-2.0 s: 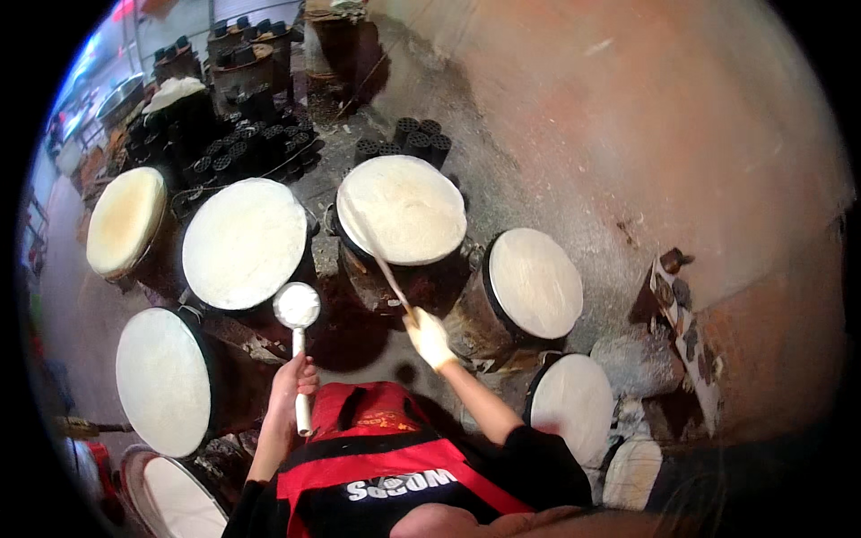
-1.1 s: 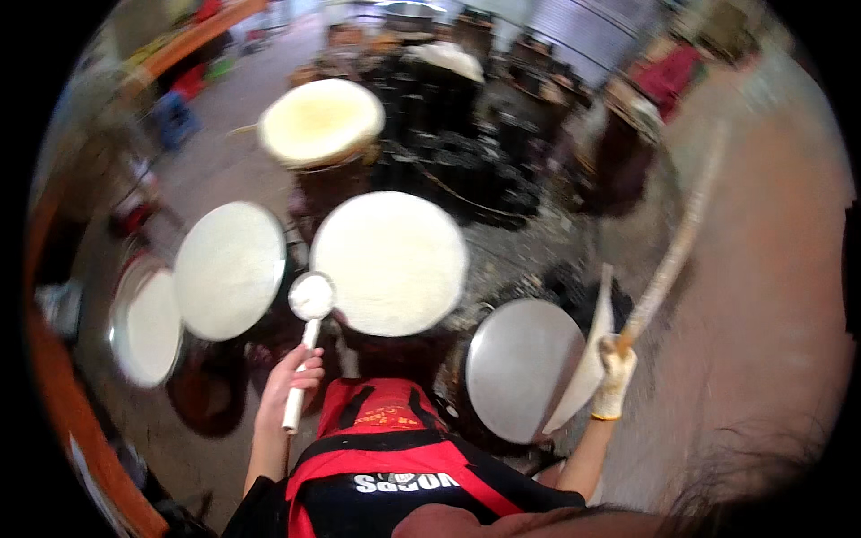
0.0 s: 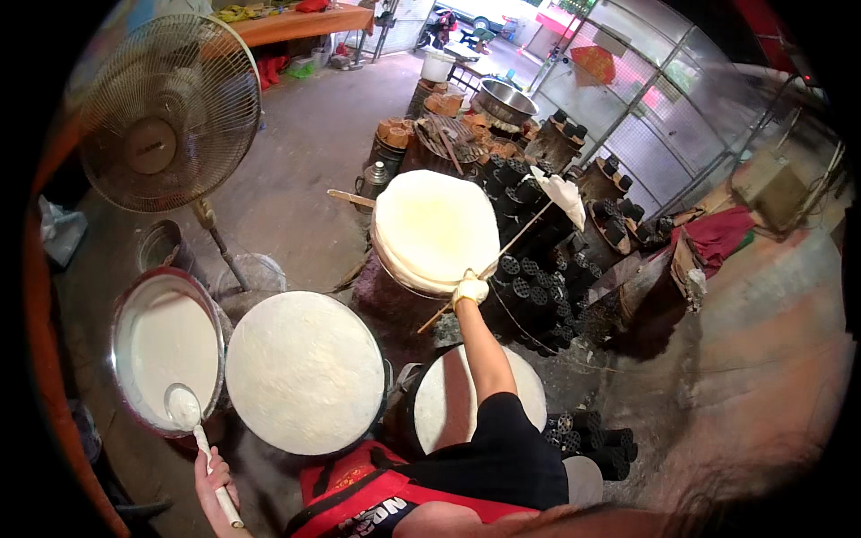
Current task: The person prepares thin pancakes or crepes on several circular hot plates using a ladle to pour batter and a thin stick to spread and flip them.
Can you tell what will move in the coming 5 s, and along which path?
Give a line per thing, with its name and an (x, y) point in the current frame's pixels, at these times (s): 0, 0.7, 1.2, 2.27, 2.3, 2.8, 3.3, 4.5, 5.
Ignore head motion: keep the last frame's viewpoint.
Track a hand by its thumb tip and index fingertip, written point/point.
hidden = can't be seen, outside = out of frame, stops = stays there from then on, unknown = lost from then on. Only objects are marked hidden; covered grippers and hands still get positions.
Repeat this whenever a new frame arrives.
metal ladle with white handle: (200, 436) (170, 386) (185, 356) (110, 353) (113, 372) outside (604, 535) (525, 507) (480, 513)
long flat wooden stick: (495, 260) (291, 363) (189, 361) (230, 409) (265, 434) outside outside (554, 522) (551, 532)
left hand: (197, 453)/(211, 450) (158, 394)/(161, 379) (191, 358)/(191, 360) (107, 360)/(116, 373) (110, 373)/(118, 386) outside outside/(589, 532) (505, 536)/(499, 537) (462, 518)/outside
right hand: (468, 267)/(470, 272) (289, 395)/(294, 384) (216, 405)/(210, 378) (281, 481)/(276, 460) (302, 497)/(301, 478) outside outside (549, 524)/(551, 519) (543, 537)/(548, 532)

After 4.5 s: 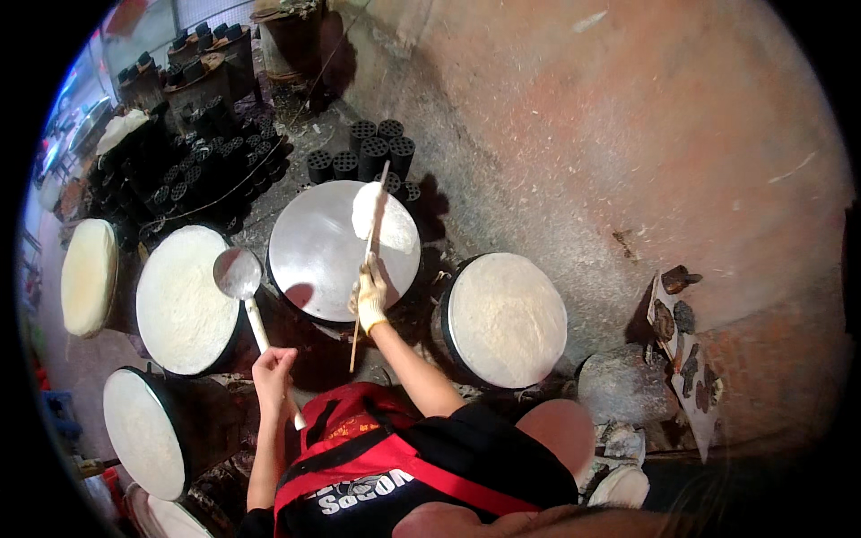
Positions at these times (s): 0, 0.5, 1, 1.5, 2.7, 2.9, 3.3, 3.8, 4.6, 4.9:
metal ladle with white handle: (253, 313) (252, 361) (259, 377) (273, 380) (260, 383) (233, 419) (215, 467) (235, 432) (284, 393) (298, 373)
long flat wooden stick: (369, 262) (377, 272) (405, 257) (404, 245) (403, 352) (322, 297) (286, 298) (312, 312) (393, 311) (403, 292)
left hand: (290, 350)/(290, 357) (244, 384)/(278, 400) (285, 392)/(298, 392) (278, 399)/(304, 387) (250, 409)/(284, 414) (241, 444)/(264, 444) (234, 483)/(245, 482) (254, 454)/(264, 452) (283, 416)/(311, 415) (295, 407)/(296, 391)
right hand: (365, 270)/(364, 264) (378, 286)/(379, 274) (403, 276)/(399, 267) (417, 253)/(408, 250) (415, 384)/(408, 369) (318, 320)/(312, 311) (281, 298)/(282, 293) (307, 315)/(308, 305) (397, 325)/(390, 317) (412, 308)/(407, 298)

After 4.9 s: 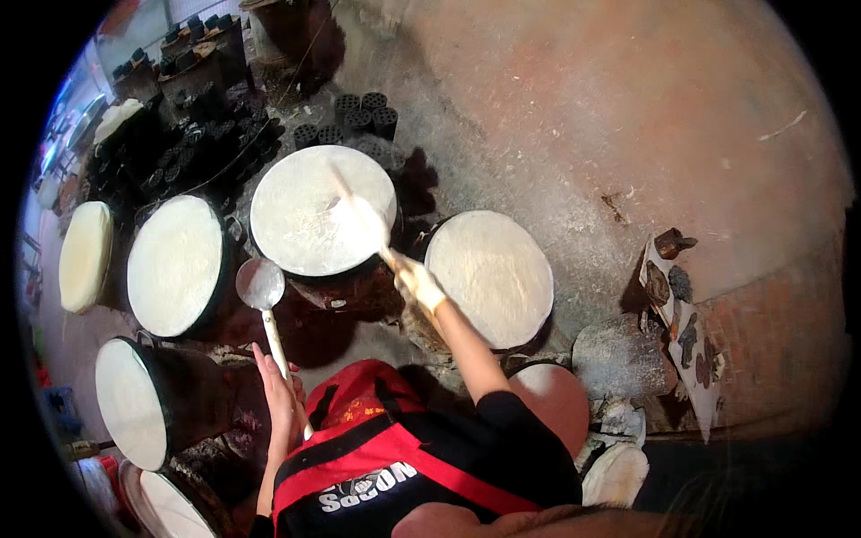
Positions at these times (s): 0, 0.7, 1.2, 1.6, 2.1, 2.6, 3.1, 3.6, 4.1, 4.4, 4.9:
metal ladle with white handle: (270, 324) (274, 312) (289, 298) (310, 266) (266, 305) (212, 388) (164, 432) (152, 438) (149, 435) (163, 431) (163, 399)
long flat wooden stick: (381, 249) (393, 262) (373, 255) (348, 281) (346, 285) (312, 281) (172, 338) (100, 268) (99, 162) (164, 215) (173, 212)
thin round pancake: (175, 265) (175, 265) (175, 265) (175, 265) (175, 265) (175, 265) (166, 268) (112, 257) (74, 257) (113, 263) (109, 267)
left hand: (265, 358)/(268, 344) (280, 336)/(287, 338) (297, 311)/(300, 319) (325, 267)/(325, 270) (269, 316)/(270, 320) (221, 403)/(223, 405) (175, 443)/(180, 440) (160, 453)/(163, 444) (159, 444)/(161, 436) (176, 442)/(177, 434) (178, 404)/(182, 400)
right hand: (390, 264)/(386, 256) (383, 274)/(386, 263) (390, 277)/(387, 266) (368, 301)/(364, 291) (375, 316)/(376, 298) (314, 324)/(320, 304) (200, 336)/(184, 315) (111, 246)/(113, 241) (94, 183)/(100, 184) (151, 220)/(157, 218) (191, 218)/(190, 230)

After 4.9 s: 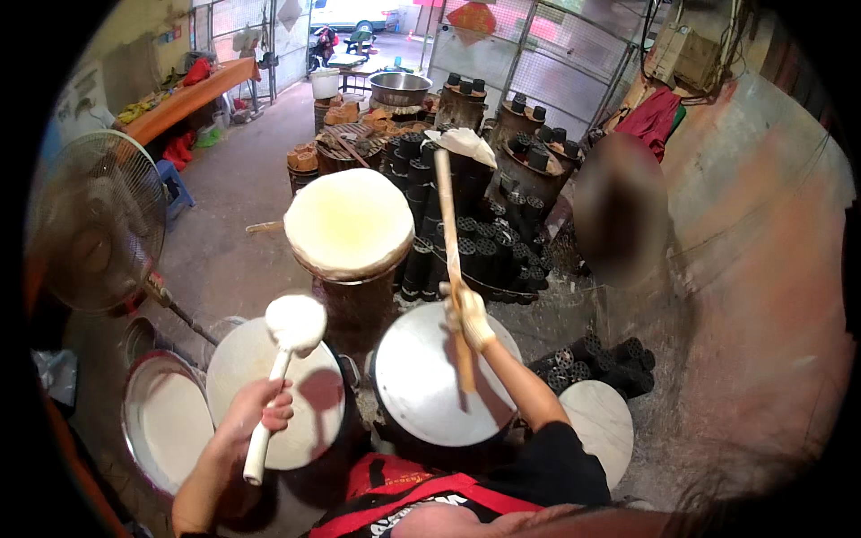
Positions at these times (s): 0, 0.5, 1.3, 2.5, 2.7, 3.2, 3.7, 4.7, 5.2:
metal ladle with white handle: (280, 364) (497, 366) (436, 352) hidden hidden hidden hidden hidden (223, 513)
long flat wooden stick: (453, 266) (547, 390) (511, 414) (498, 395) (463, 386) (467, 374) (464, 410) (381, 381) (439, 432)
left hand: (287, 387)/(295, 390) (478, 392)/(473, 375) (431, 365)/(438, 376) unknown
right hand: (463, 290)/(449, 295) (569, 434)/(563, 419) (501, 429)/(505, 418) (495, 394)/(492, 383) (475, 401)/(471, 390) (477, 387)/(470, 377) (492, 411)/(481, 401) (377, 386)/(373, 383) (432, 428)/(431, 422)

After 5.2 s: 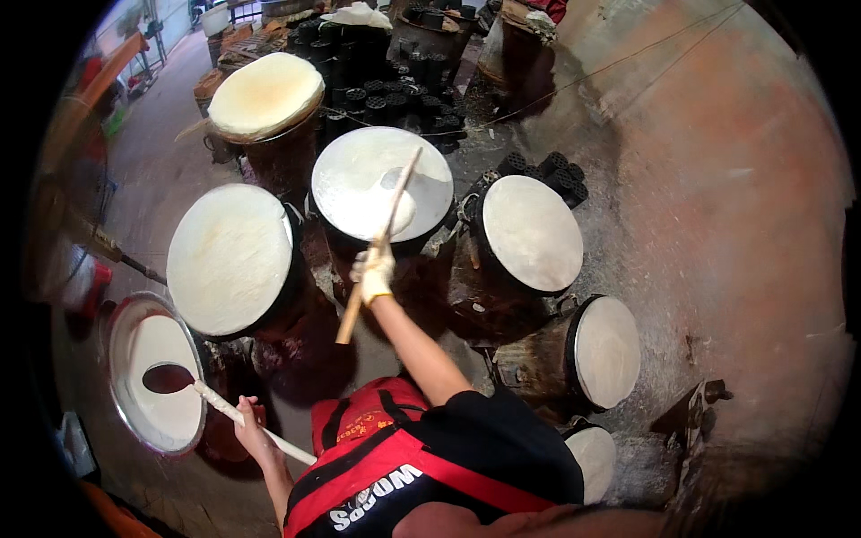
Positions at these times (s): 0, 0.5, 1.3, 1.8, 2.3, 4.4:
metal ladle with white handle: (215, 399) (269, 333) (331, 286) (349, 280) (350, 266) (187, 432)
long flat wooden stick: (381, 245) (409, 248) (444, 227) (437, 239) (417, 241) (220, 341)
left hand: (237, 397)/(251, 400) (297, 341)/(301, 342) (341, 304)/(351, 304) (352, 301)/(359, 306) (357, 275)/(360, 284) (192, 440)/(199, 435)
right hand: (373, 239)/(371, 239) (407, 255)/(402, 248) (439, 227)/(440, 218) (426, 255)/(431, 243) (438, 268)/(434, 255) (248, 334)/(236, 316)

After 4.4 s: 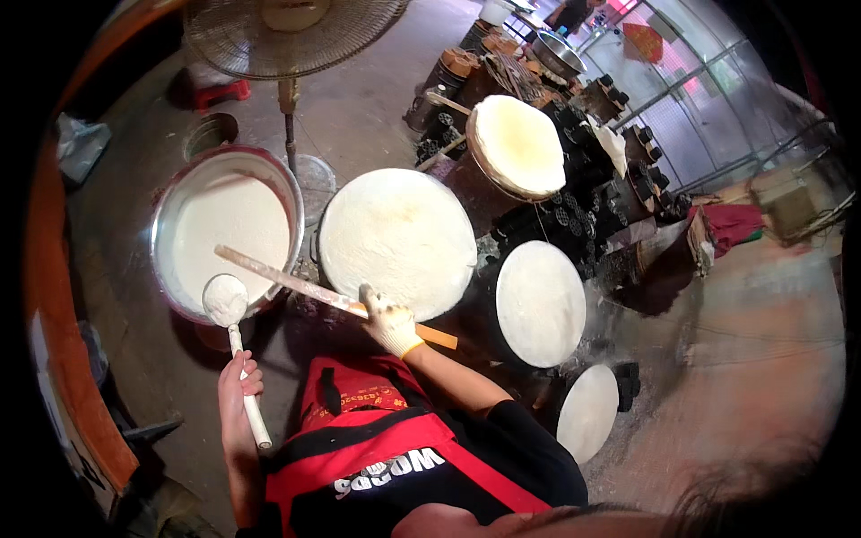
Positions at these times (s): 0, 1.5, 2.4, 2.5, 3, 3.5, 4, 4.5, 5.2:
metal ladle with white handle: (235, 339) (281, 340) (306, 264) (312, 263) (371, 257) (422, 221) (386, 191) (247, 294) (257, 334)
long flat wooden stick: (334, 297) (411, 162) (506, 125) (493, 154) (471, 166) (463, 306) (422, 305) (407, 293) (426, 292)
thin round pancake: (397, 245) (385, 245) (526, 107) (518, 139) stops
left hand: (236, 351)/(246, 353) (284, 357)/(295, 354) (300, 281)/(313, 283) (305, 281)/(319, 283) (367, 286)/(374, 288) (403, 242)/(399, 231) (355, 224)/(350, 213) (247, 302)/(258, 303) (245, 341)/(279, 359)
right hand: (364, 318)/(369, 295) (430, 181)/(433, 177) (549, 129)/(551, 128) (521, 158)/(522, 153) (499, 194)/(511, 175) (438, 353)/(455, 340) (412, 324)/(420, 312) (406, 305)/(412, 293) (424, 305)/(430, 292)

